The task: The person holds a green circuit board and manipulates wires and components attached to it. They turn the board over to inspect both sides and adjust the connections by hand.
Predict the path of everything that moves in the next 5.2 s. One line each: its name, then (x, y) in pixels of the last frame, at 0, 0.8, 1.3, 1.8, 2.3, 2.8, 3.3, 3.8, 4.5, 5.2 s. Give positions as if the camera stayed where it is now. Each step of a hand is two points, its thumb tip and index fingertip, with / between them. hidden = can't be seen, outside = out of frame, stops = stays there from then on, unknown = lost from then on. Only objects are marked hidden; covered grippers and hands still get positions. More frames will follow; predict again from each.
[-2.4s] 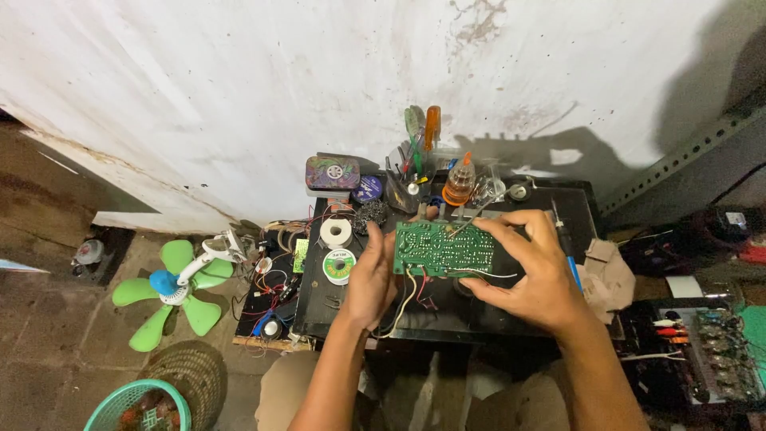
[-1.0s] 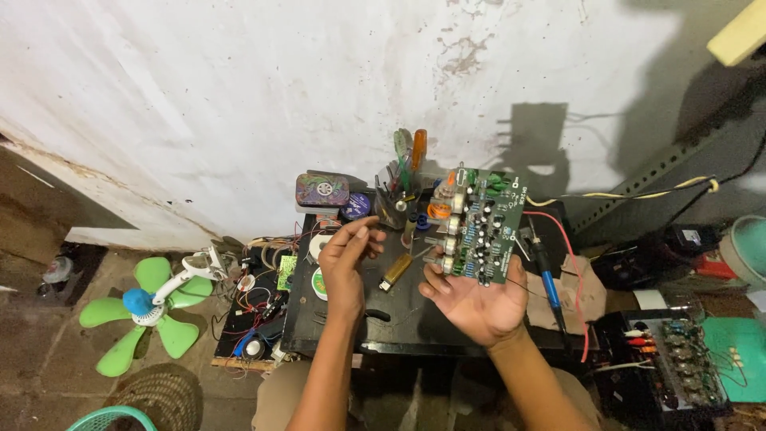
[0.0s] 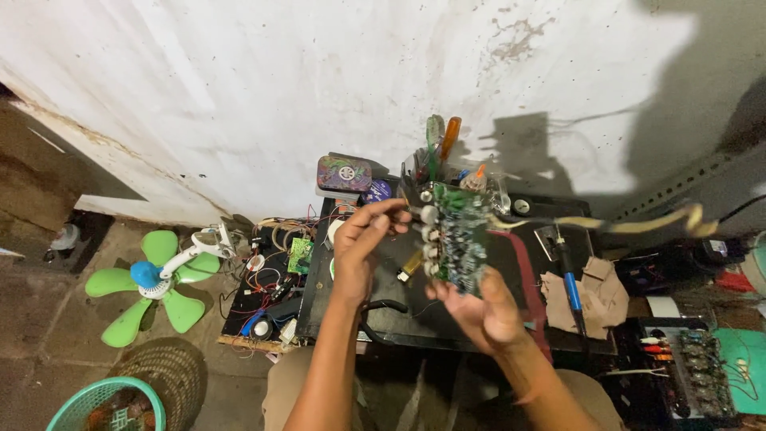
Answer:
green circuit board with attached wires: (457, 237) (419, 248) (496, 232) (489, 230) (486, 233) (485, 235) (480, 236) (477, 238) (440, 234) (423, 236)
left hand: (388, 220)/(400, 201) (403, 244)/(417, 253) (420, 226)/(431, 210) (441, 248)/(448, 244) (443, 248)/(451, 243) (437, 245)/(447, 247) (432, 250)/(442, 246) (434, 247)/(440, 242) (421, 269)/(428, 234) (404, 252)/(428, 206)
right hand: (482, 281)/(450, 258) (429, 280)/(475, 242) (531, 260)/(477, 250) (536, 252)/(465, 266) (529, 257)/(452, 249) (527, 262)/(449, 245) (527, 258)/(448, 259) (529, 262)/(455, 264) (443, 281)/(474, 236) (470, 289)/(469, 244)

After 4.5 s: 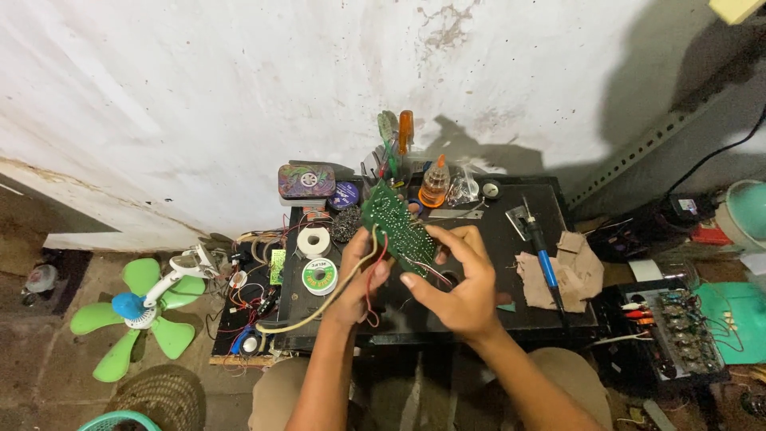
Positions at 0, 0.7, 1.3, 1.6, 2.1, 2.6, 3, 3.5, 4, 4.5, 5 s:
green circuit board with attached wires: (399, 230) (376, 235) (377, 243) (381, 246) (396, 249) (398, 252) (401, 255) (417, 265) (419, 265) (406, 259) (398, 263)
left hand: (385, 267)/(391, 231) (356, 255)/(380, 204) (353, 254)/(385, 208) (352, 254)/(398, 209) (375, 266)/(408, 216) (380, 269)/(412, 223) (380, 270)/(417, 224) (392, 270)/(423, 251) (394, 265)/(394, 274) (380, 258)/(428, 235) (369, 252)/(420, 229)
right hand: (403, 277)/(429, 228) (425, 283)/(424, 237) (469, 236)/(464, 225) (473, 257)/(473, 249) (431, 272)/(429, 269) (425, 275)/(423, 270) (424, 277)/(420, 272) (428, 277)/(419, 275) (428, 274)/(421, 270) (480, 254)/(484, 239) (483, 274)/(475, 251)

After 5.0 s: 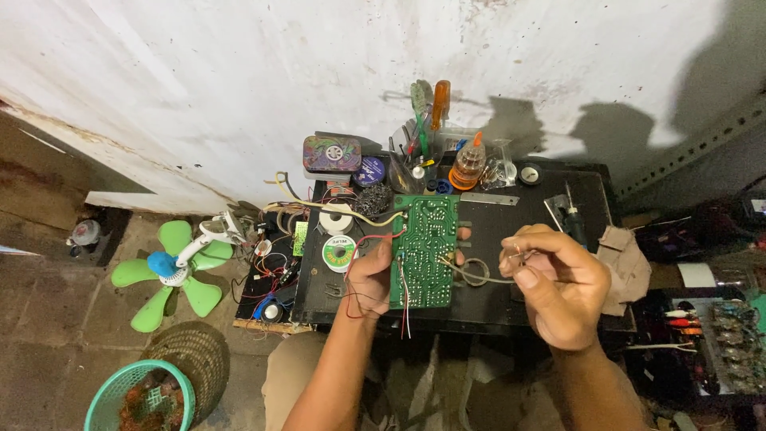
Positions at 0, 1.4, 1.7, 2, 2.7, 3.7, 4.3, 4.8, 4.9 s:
right hand: (518, 272)/(510, 246) (485, 260)/(477, 256) (486, 260)/(477, 256) (504, 262)/(486, 256) (497, 296)/(490, 282) (490, 286)/(486, 276) stops

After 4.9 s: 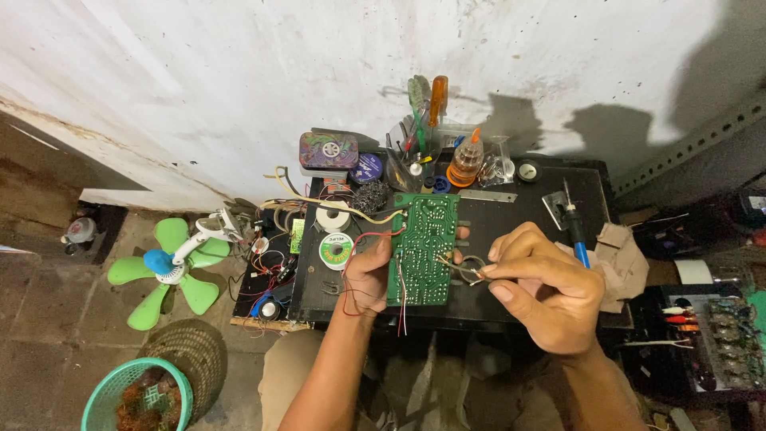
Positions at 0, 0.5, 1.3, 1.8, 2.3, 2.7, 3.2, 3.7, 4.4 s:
green circuit board with attached wires: (423, 249) (423, 249) (430, 252) (430, 252) (428, 250) (425, 244) (451, 251) (528, 318) (495, 321)
left hand: (389, 245)/(449, 217) (389, 245)/(449, 217) (392, 255)/(454, 224) (394, 253)/(456, 225) (395, 252)/(455, 218) (391, 223)/(451, 216) (406, 214)/(445, 208) (511, 316)/(520, 315) (476, 316)/(504, 305)
right hand: (491, 285)/(485, 275) (486, 293)/(481, 281) (475, 290)/(473, 276) (477, 289)/(474, 275) (484, 300)/(478, 276) (524, 234)/(501, 225) (513, 215)/(499, 204) (564, 190)/(545, 193) (369, 261)/(363, 249)

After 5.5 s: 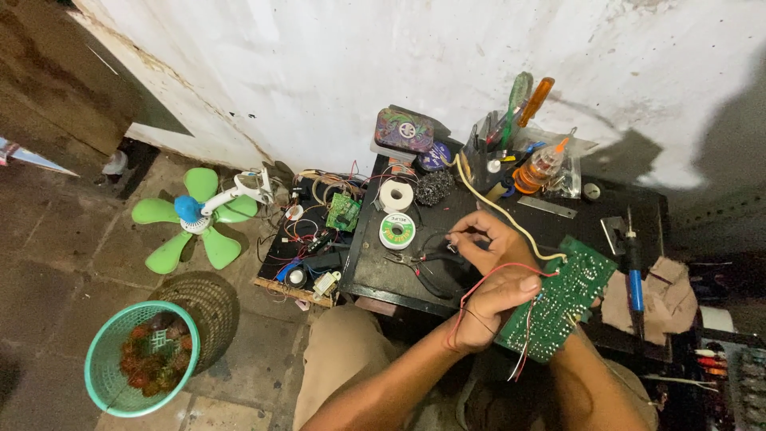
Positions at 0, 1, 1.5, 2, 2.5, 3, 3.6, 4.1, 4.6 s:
green circuit board with attached wires: (557, 299) (528, 291) (475, 233) (484, 234) (499, 240) (513, 253) (509, 259) (518, 261) (522, 268)
short black wire: (440, 233) (533, 222) (596, 215) (613, 228) (595, 233) (584, 240) (577, 243) (580, 239) (582, 232)
left hand: (539, 288)/(532, 313) (479, 302)/(500, 284) (441, 210)/(498, 202) (456, 215)/(504, 209) (474, 216)/(520, 216) (510, 219)/(541, 226) (502, 224)/(522, 232) (521, 225)/(535, 222) (524, 232)/(539, 245)
right hand: (452, 235)/(450, 228) (493, 218)/(492, 211) (641, 231)/(638, 231) (652, 236)/(652, 245) (639, 245)/(644, 251) (613, 246)/(618, 249) (607, 243)/(608, 245) (612, 242)/(612, 244) (612, 240)/(615, 242)

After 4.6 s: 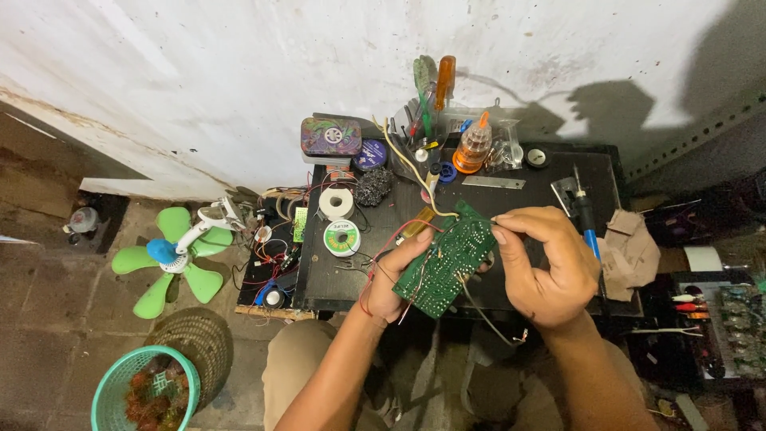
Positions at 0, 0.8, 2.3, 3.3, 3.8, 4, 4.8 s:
green circuit board with attached wires: (445, 259) (448, 261) (449, 262) (449, 261) (449, 262) (453, 259) (484, 255)
left hand: (437, 223)/(462, 231) (440, 227)/(464, 237) (441, 226)/(463, 233) (443, 228)/(467, 235) (447, 221)/(473, 231) (450, 217)/(476, 230) (457, 247)/(477, 225)
right hand: (501, 220)/(501, 222) (506, 215)/(505, 217) (505, 213)/(507, 218) (504, 215)/(504, 219) (503, 216)/(504, 220) (506, 212)/(507, 214) (292, 308)/(300, 309)

